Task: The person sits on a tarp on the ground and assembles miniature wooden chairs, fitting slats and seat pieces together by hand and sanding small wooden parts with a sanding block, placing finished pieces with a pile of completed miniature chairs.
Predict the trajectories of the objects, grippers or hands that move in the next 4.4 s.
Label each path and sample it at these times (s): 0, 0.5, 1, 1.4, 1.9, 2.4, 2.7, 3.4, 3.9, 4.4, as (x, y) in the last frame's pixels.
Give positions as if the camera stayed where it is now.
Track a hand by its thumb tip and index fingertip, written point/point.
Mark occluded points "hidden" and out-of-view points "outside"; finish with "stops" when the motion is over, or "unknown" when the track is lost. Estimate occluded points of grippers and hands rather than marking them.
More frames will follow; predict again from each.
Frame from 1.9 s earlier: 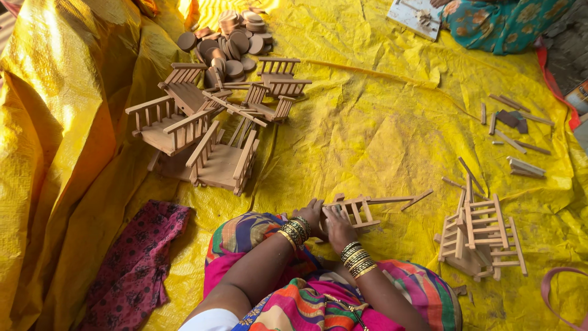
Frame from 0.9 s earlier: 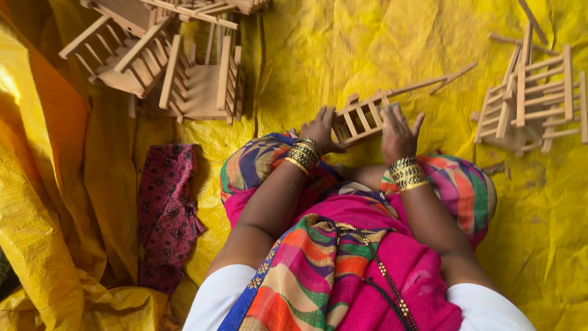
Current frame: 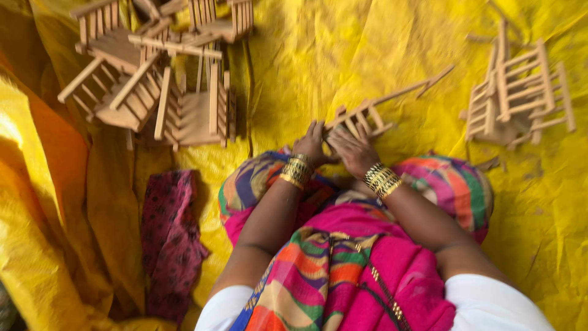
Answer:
small grey sandpaper piece: (338, 134) (351, 118) (335, 127) (338, 130) (338, 131) (342, 132) (377, 112) (346, 138) stops
left hand: (337, 161)/(321, 120) (337, 160)/(315, 112) (338, 157)/(317, 110) (342, 157)/(322, 113) (344, 159)/(323, 113) (347, 158)/(327, 113) (349, 157)/(327, 111) (349, 155)/(328, 108) (343, 159)/(323, 113) (340, 163)/(321, 116)
right hand: (342, 145)/(333, 132) (342, 127)/(337, 112) (333, 138)/(326, 124) (343, 141)/(333, 128) (344, 143)/(338, 130) (348, 141)/(342, 129) (370, 124)/(369, 109) (346, 147)/(341, 137) (351, 154)/(346, 143) (350, 153)/(341, 141)

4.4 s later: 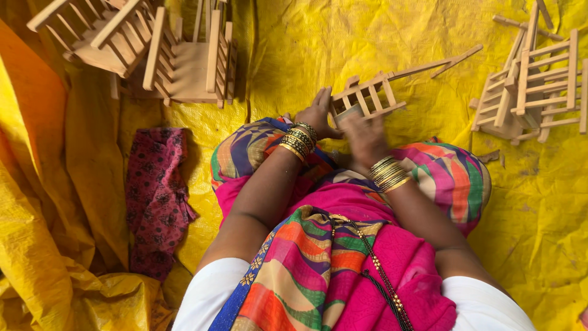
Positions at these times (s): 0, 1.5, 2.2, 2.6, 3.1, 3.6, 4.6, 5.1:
miniature wooden cart with slatted sides and pole: (367, 99) (360, 91) (347, 92) (339, 87) (332, 86) (338, 85) (362, 94) (360, 97)
small grey sandpaper piece: (349, 116) (348, 106) (390, 85) (393, 88) (387, 90) (402, 97) (396, 101) (378, 100)
left hand: (340, 139)/(326, 86) (337, 128)/(324, 75) (323, 116)/(320, 84) (316, 84)/(313, 72) (328, 127)/(323, 95) (331, 112)/(324, 106) (335, 81)/(339, 98) (338, 83)/(345, 106)
right hand: (351, 129)/(344, 116) (355, 118)/(347, 107) (394, 93)/(392, 82) (405, 87)/(403, 80) (398, 89)/(397, 82) (413, 94)/(414, 87) (394, 115)/(396, 100) (374, 118)/(373, 105)

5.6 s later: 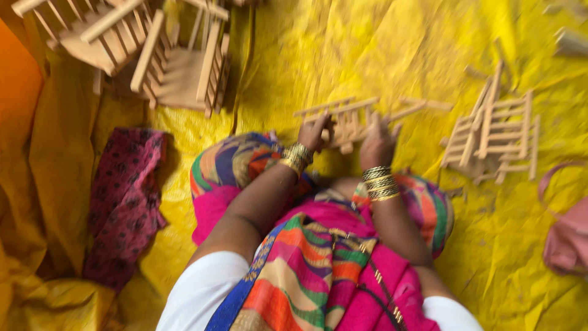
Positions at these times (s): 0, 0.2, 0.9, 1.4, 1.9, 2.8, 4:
small grey sandpaper piece: (376, 120) (334, 124) (325, 139) (352, 121) (376, 125) (323, 139) (362, 110)
left hand: (326, 109)/(336, 126) (323, 105)/(335, 116) (326, 102)/(339, 111) (329, 107)/(347, 115) (335, 111)/(351, 122) (322, 103)/(335, 113) (328, 107)/(344, 115)
right hand: (364, 132)/(372, 114) (333, 136)/(336, 119) (321, 145)/(321, 132) (346, 136)/(348, 122) (370, 136)/(375, 118) (321, 151)/(320, 138) (356, 120)/(363, 100)

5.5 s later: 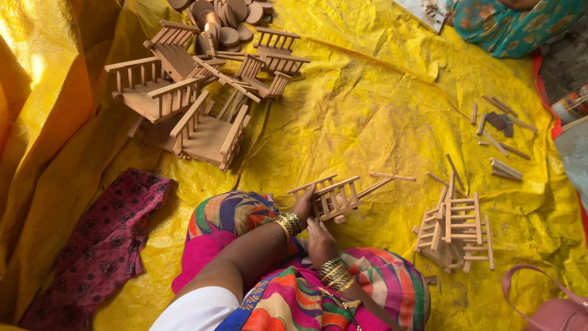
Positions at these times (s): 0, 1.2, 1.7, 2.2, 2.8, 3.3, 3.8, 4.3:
miniature wooden cart with slatted sides and pole: (334, 200) (337, 200) (329, 203) (334, 206) (314, 195) (316, 200) stops
small grey sandpaper piece: (314, 219) (321, 210) (343, 203) (335, 214) (350, 210) (347, 215) (336, 208) (346, 214)
left hand: (314, 181)/(327, 189) (313, 186)/(331, 198) (313, 186)/(330, 196) (315, 187)/(328, 201) (326, 218)/(330, 210) (326, 228)/(332, 219) stops
right hand: (311, 225)/(311, 215) (321, 221)/(324, 206) (344, 210)/(351, 196) (327, 223)/(333, 207) (345, 221)/(347, 207) (339, 225)/(341, 206) (337, 221)/(333, 201) (342, 223)/(339, 205)

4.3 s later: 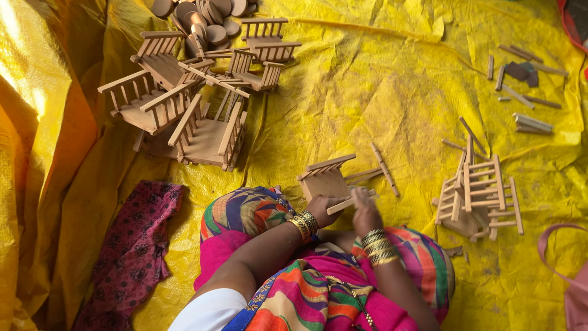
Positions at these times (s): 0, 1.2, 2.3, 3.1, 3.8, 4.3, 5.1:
miniature wooden cart with slatted sides and pole: (328, 185) (331, 185) (329, 185) (327, 185) (322, 180) (313, 181) (315, 184)
small grey sandpaper piece: (360, 195) (369, 190) (362, 193) (354, 198) (383, 192) (382, 184) (376, 176)
left hand: (344, 210)/(347, 202) (347, 209)/(354, 198) (347, 209)/(346, 202) (339, 213)/(344, 206) (329, 197)/(328, 194) (316, 201)/(310, 176) (300, 173)/(297, 163)
right hand: (358, 204)/(352, 187) (370, 200)/(363, 180) (360, 200)/(354, 180) (353, 211)/(351, 190) (383, 198)/(385, 179) (381, 187)/(386, 178) (379, 177)/(388, 174)

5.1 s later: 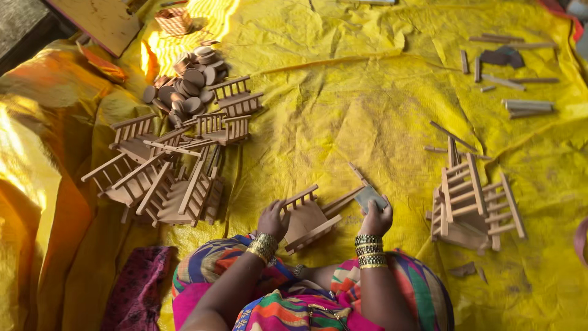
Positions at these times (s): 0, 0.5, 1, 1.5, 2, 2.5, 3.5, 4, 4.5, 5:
miniature wooden cart with slatted sides and pole: (308, 219) (305, 222) (303, 215) (307, 216) (326, 217) (337, 214) (339, 215) (326, 225) (333, 230) (351, 236)
small grey sandpaper piece: (369, 199) (367, 198) (384, 197) (387, 204) (357, 205) (362, 184) (344, 198) (345, 204) (368, 208) (392, 183)
left hand: (289, 211)/(286, 202) (306, 200)/(297, 203) (304, 211)/(295, 210) (301, 212)/(294, 212) (316, 224)/(309, 224) (322, 224)/(314, 228) (317, 237)/(318, 236) (316, 202)/(317, 177) (358, 188)/(349, 186) (379, 195)/(369, 194)
right hand: (372, 199)/(383, 193) (370, 198)/(379, 192) (390, 198)/(395, 195) (402, 200)/(399, 198) (361, 200)/(358, 196) (375, 179)/(372, 171) (357, 195)/(355, 192) (342, 208)/(339, 204) (383, 208)/(381, 204) (408, 166)/(404, 171)

